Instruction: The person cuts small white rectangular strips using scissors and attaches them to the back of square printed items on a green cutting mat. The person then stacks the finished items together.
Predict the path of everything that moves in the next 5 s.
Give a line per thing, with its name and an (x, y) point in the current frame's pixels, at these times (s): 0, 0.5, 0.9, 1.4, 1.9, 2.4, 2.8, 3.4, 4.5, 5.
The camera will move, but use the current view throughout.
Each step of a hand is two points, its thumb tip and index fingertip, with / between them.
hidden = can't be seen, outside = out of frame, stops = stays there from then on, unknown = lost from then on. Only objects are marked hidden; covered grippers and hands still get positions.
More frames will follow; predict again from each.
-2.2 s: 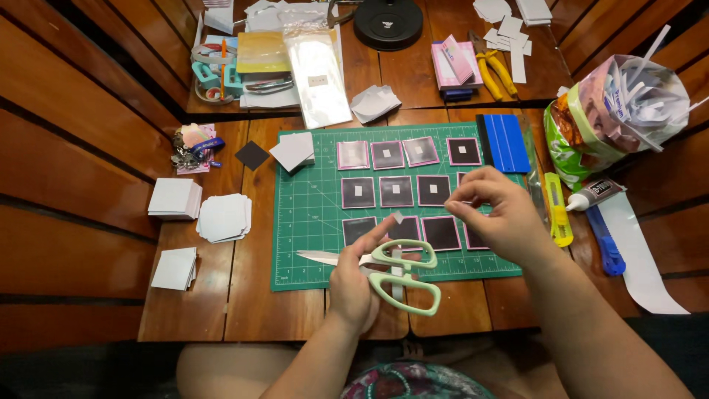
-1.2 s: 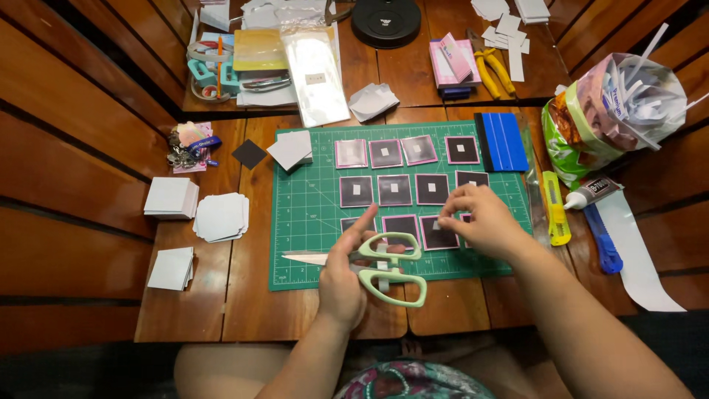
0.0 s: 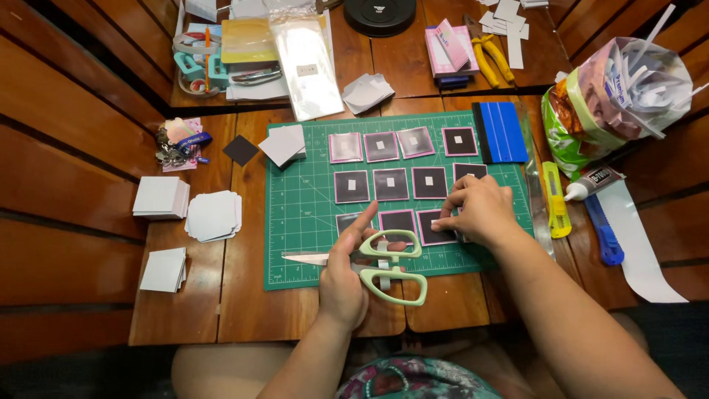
scissors with pale green handles: (361, 263) (360, 266) (359, 266) (372, 267) (447, 199) (407, 222) (399, 223) (405, 215) (476, 231) (465, 237)
roll of white double-sided tape: (383, 268) (384, 272) (381, 274) (385, 266) (388, 258) (390, 256) (393, 259) (401, 267) (405, 275) (403, 280)
left hand: (351, 236)/(372, 205) (352, 240)/(373, 209) (346, 239)/(373, 207) (346, 239)/(371, 209) (388, 274)/(371, 207) (399, 264)/(380, 207) (400, 264)/(384, 211) (403, 260)/(395, 229) (404, 255)/(400, 234) (405, 258)/(403, 236)
right hand: (436, 228)/(447, 221) (433, 221)/(445, 218) (403, 253)/(402, 237) (390, 291)/(376, 245) (413, 242)/(421, 196) (391, 241)/(402, 215) (401, 241)/(395, 215) (394, 232)/(396, 207) (489, 269)/(457, 225) (479, 274)/(446, 232)

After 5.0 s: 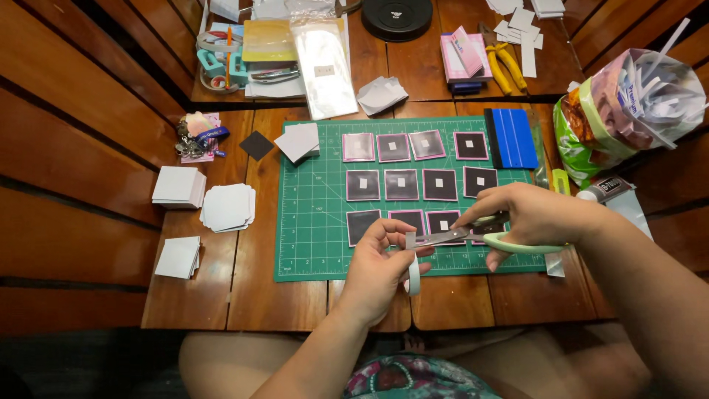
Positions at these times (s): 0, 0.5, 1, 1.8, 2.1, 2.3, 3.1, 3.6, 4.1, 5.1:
scissors with pale green handles: (474, 236) (470, 237) (472, 236) (384, 256) (384, 266) (383, 265) (328, 258) (330, 257) (332, 259) (367, 257)
roll of white double-sided tape: (412, 275) (413, 276) (414, 275) (411, 277) (410, 277) (410, 278) (354, 270) (356, 269) (359, 272) hidden
small white tape piece: hidden hidden (411, 236) (413, 216) (417, 222) (418, 222) (407, 225) stops
left hand: (414, 254)/(413, 232) (413, 254)/(413, 232) (415, 252)/(414, 232) (372, 227)/(407, 209) (377, 238)/(413, 217) (375, 237)/(413, 217) (314, 237)/(350, 207) (317, 240)/(348, 209) (317, 240)/(349, 209) (353, 229)/(371, 204)
right hand: (487, 273)/(455, 231) (484, 274)/(452, 233) (482, 272)/(459, 238) (403, 290)/(393, 250) (420, 219)/(414, 216) (415, 219)/(416, 217) (408, 219)/(412, 225) (406, 222)/(409, 226) (402, 230)/(416, 219) (387, 289)/(367, 236)

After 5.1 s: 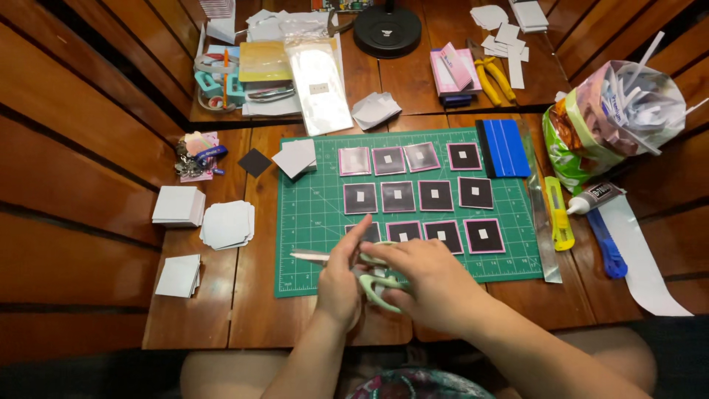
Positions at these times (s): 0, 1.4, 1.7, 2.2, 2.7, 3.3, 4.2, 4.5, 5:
scissors with pale green handles: (367, 269) (425, 237) (421, 235) (424, 233) (425, 229) (478, 243) (466, 249) stops
roll of white double-sided tape: hidden (400, 266) (402, 270) (409, 285) (412, 291) stops
left hand: (352, 242)/(369, 217) (415, 281)/(394, 224) (415, 281)/(399, 226) (419, 280)/(403, 251) (415, 275)/(408, 253) (407, 264)/(402, 248) stops
right hand: (388, 301)/(366, 249) (404, 258)/(415, 230) (405, 259)/(416, 229) (412, 255)/(419, 226) (414, 244)/(416, 219) (481, 276)/(461, 235) (478, 283)/(450, 244) stops

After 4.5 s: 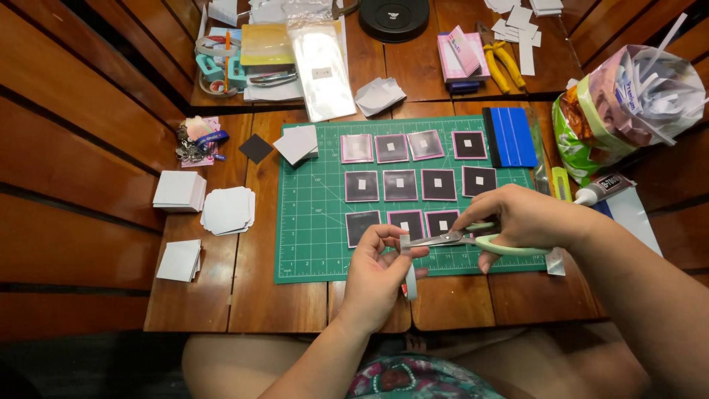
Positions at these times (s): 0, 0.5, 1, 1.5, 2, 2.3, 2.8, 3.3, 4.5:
scissors with pale green handles: (469, 238) (467, 237) (466, 238) (473, 228) (557, 210) (559, 237) stops
roll of white double-sided tape: (409, 280) (409, 281) (409, 282) (408, 282) (376, 277) (336, 266) (319, 261) (389, 259) (385, 273)
small white tape piece: hidden hidden (403, 240) (403, 234) (339, 194) (274, 189) (249, 206) hidden (424, 271)
left hand: (410, 252)/(404, 236) (410, 250)/(403, 236) (410, 250)/(403, 236) (409, 256)/(403, 232) (365, 258)/(334, 190) (317, 242)/(270, 192) (305, 259)/(245, 210) (398, 297)/(377, 272) (404, 302)/(431, 274)
right hand: (480, 273)/(454, 233) (480, 274)/(454, 235) (477, 275)/(452, 236) (485, 267)/(459, 225) (543, 243)/(537, 203) (561, 257)/(562, 225) (552, 252)/(570, 228) (395, 292)/(398, 289) (446, 271)/(433, 266)

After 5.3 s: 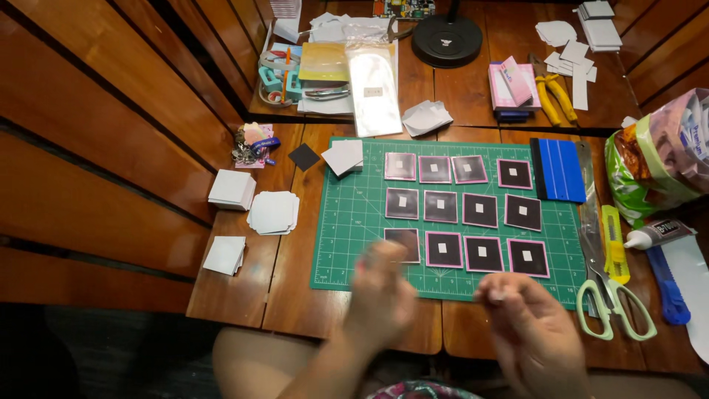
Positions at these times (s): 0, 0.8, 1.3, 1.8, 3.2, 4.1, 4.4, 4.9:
roll of white double-sided tape: (372, 266) (255, 65) (266, 56) stops
small white tape piece: (495, 295) hidden hidden hidden (397, 237) stops
left hand: (398, 285)/(407, 257) (290, 81)/(304, 65) (285, 71)/(299, 59) (348, 164)/(346, 137) (391, 261)/(388, 221) stops

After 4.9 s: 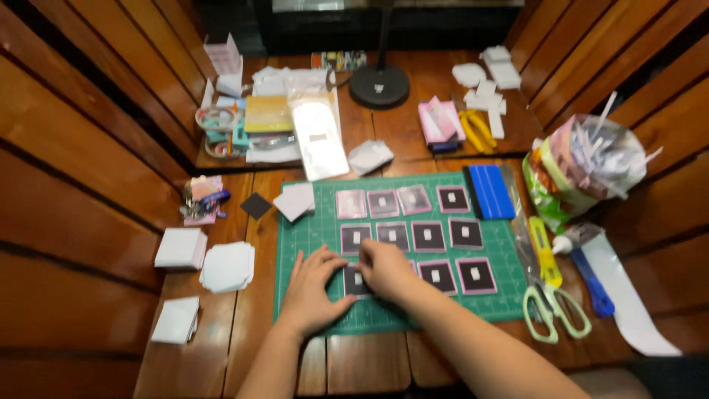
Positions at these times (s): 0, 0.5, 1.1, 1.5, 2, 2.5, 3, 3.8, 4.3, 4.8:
right hand: (357, 266)/(365, 264) (413, 148)/(418, 142) (439, 217)/(437, 202) (493, 309)/(475, 263) (485, 299)/(470, 260) (485, 298)/(473, 256) (482, 292)/(469, 256) (492, 246)/(491, 217) (473, 146)/(457, 111) (456, 137)/(444, 128)

